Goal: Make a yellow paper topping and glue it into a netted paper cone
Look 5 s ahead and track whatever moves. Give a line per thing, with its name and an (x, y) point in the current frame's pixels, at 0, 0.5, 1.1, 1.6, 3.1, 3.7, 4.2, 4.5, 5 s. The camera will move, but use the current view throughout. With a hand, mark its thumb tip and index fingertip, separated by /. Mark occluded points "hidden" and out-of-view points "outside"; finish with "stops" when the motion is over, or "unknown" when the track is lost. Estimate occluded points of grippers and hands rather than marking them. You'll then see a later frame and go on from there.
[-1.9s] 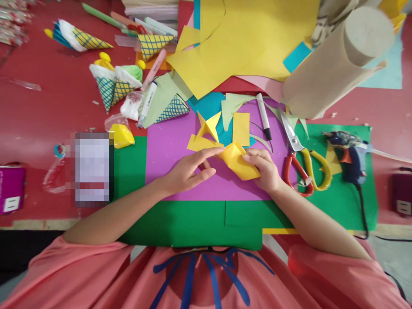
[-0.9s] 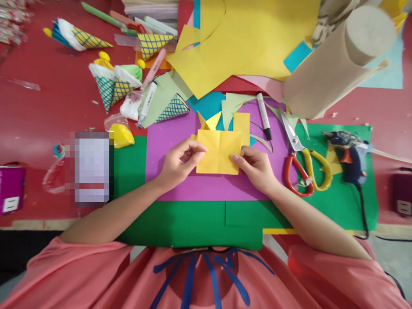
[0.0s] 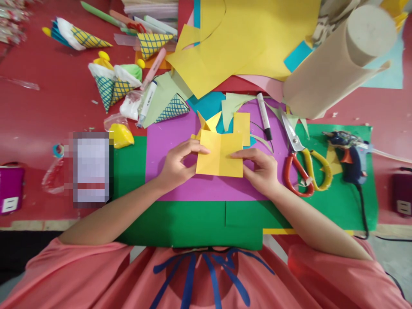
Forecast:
yellow paper sheet with fold creases: (220, 154) (221, 150) (221, 158) (217, 162) (216, 166) stops
left hand: (208, 161)/(208, 154) (206, 161)/(203, 158) (209, 162)/(200, 151) (211, 166)/(215, 149) (214, 163)/(216, 156) (214, 163)/(217, 157) (213, 163)/(216, 155) (213, 163)/(219, 157) (214, 162)/(219, 158)
right hand: (235, 162)/(229, 157) (231, 165)/(232, 163) (230, 161)/(237, 147) (226, 162)/(224, 155) (225, 161)/(221, 159) stops

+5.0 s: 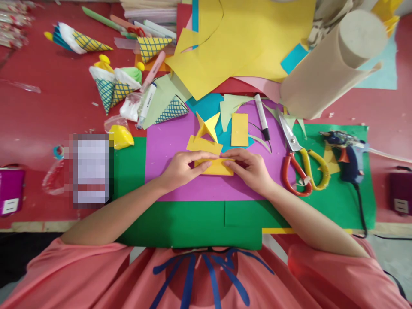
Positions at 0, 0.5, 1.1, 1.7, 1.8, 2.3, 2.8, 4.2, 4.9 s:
yellow paper sheet with fold creases: (216, 167) (215, 173) (215, 167) (217, 164) (218, 163) (215, 167) (215, 169) (221, 158) (222, 155)
left hand: (213, 162)/(217, 158) (212, 169)/(213, 163) (216, 168)/(211, 139) (212, 163)/(208, 136) (212, 163)/(208, 136) (213, 164)/(213, 145) (209, 158)/(210, 140) (216, 162)/(202, 170) (214, 161)/(201, 173)
right hand: (224, 162)/(220, 158) (219, 169)/(217, 172) (218, 166)/(223, 172) (220, 164)/(226, 171) (221, 163)/(226, 170) (219, 167)/(226, 173) (217, 170)/(226, 175) (224, 160)/(232, 166) (225, 158)/(234, 163)

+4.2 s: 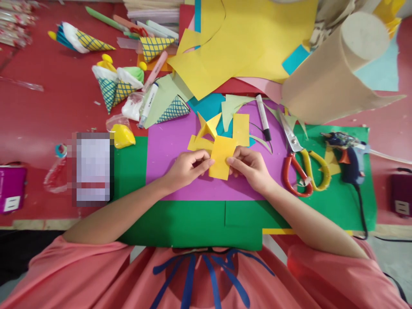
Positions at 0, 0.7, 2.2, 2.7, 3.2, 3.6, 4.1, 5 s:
yellow paper sheet with fold creases: (222, 158) (223, 155) (222, 146) (220, 149) (218, 152) (217, 152) (221, 152) (217, 158)
left hand: (217, 162)/(203, 170) (216, 161)/(202, 173) (212, 161)/(204, 164) (210, 160)/(214, 157) (209, 162)/(217, 143) (210, 163)/(216, 137) (215, 164)/(223, 134) (213, 155)/(219, 137)
right hand: (226, 160)/(233, 166) (227, 158)/(235, 163) (222, 161)/(229, 173) (220, 163)/(227, 175) (220, 164)/(227, 175) (219, 165)/(227, 176) (221, 158)/(226, 167) (227, 152)/(231, 164)

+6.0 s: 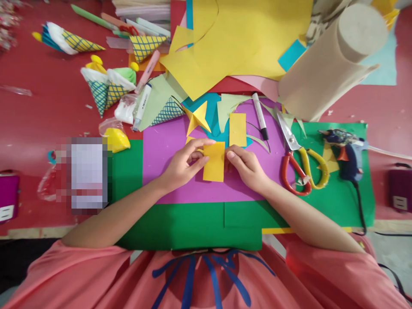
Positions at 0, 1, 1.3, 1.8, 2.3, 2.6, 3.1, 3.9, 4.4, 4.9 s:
yellow paper sheet with fold creases: (214, 161) (220, 164) (219, 157) (220, 161) (224, 160) (226, 162) (228, 164) (229, 167) (225, 161) (221, 162)
left hand: (209, 158)/(214, 143) (212, 165)/(209, 162) (211, 160)/(204, 133) (213, 163)/(210, 160) (212, 161)/(218, 154) (209, 164)/(221, 158) (208, 166)/(220, 164) (214, 169)/(215, 171) (211, 164)/(218, 162) (215, 166)/(216, 156)
right hand: (227, 152)/(226, 163) (224, 154)/(231, 158) (230, 148)/(238, 151) (218, 163)/(218, 158) (223, 156)/(219, 150) (224, 157)/(226, 159) (226, 160)/(228, 158) (222, 164)/(222, 162) (222, 161)/(222, 159) (216, 159)/(221, 160)

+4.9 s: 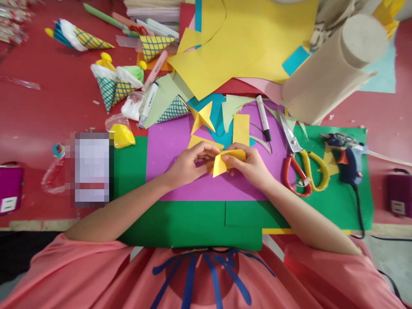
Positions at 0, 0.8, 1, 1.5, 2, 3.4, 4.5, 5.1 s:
left hand: (219, 164)/(219, 155) (220, 158)/(225, 150) (220, 160)/(225, 149) (219, 159)/(224, 146) (219, 159)/(223, 146) (213, 157)/(216, 151) (207, 162)/(218, 156) (213, 160)/(215, 160)
right hand: (220, 157)/(224, 159) (230, 159)/(226, 156) (231, 159)/(226, 157) (225, 159)/(225, 155) (219, 161)/(225, 147) (227, 159)/(220, 147) (223, 161)/(222, 161) (227, 159)/(226, 157)

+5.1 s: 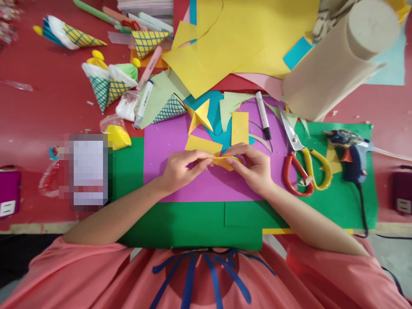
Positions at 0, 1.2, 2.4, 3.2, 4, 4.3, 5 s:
yellow paper sheet with fold creases: (223, 161) (226, 153) (230, 147) (232, 150) (233, 157) (234, 158) (230, 144)
left hand: (211, 161)/(213, 160) (210, 156)/(209, 158) (217, 154)/(219, 151) (221, 157)/(221, 156) (221, 162)/(221, 161) (221, 163)/(220, 162) (217, 154)/(216, 154)
right hand: (225, 159)/(225, 158) (230, 153)/(229, 149) (236, 152)/(240, 131) (227, 157)/(231, 130) (231, 156)/(234, 148) (235, 149)/(237, 150) (229, 153)/(233, 146)

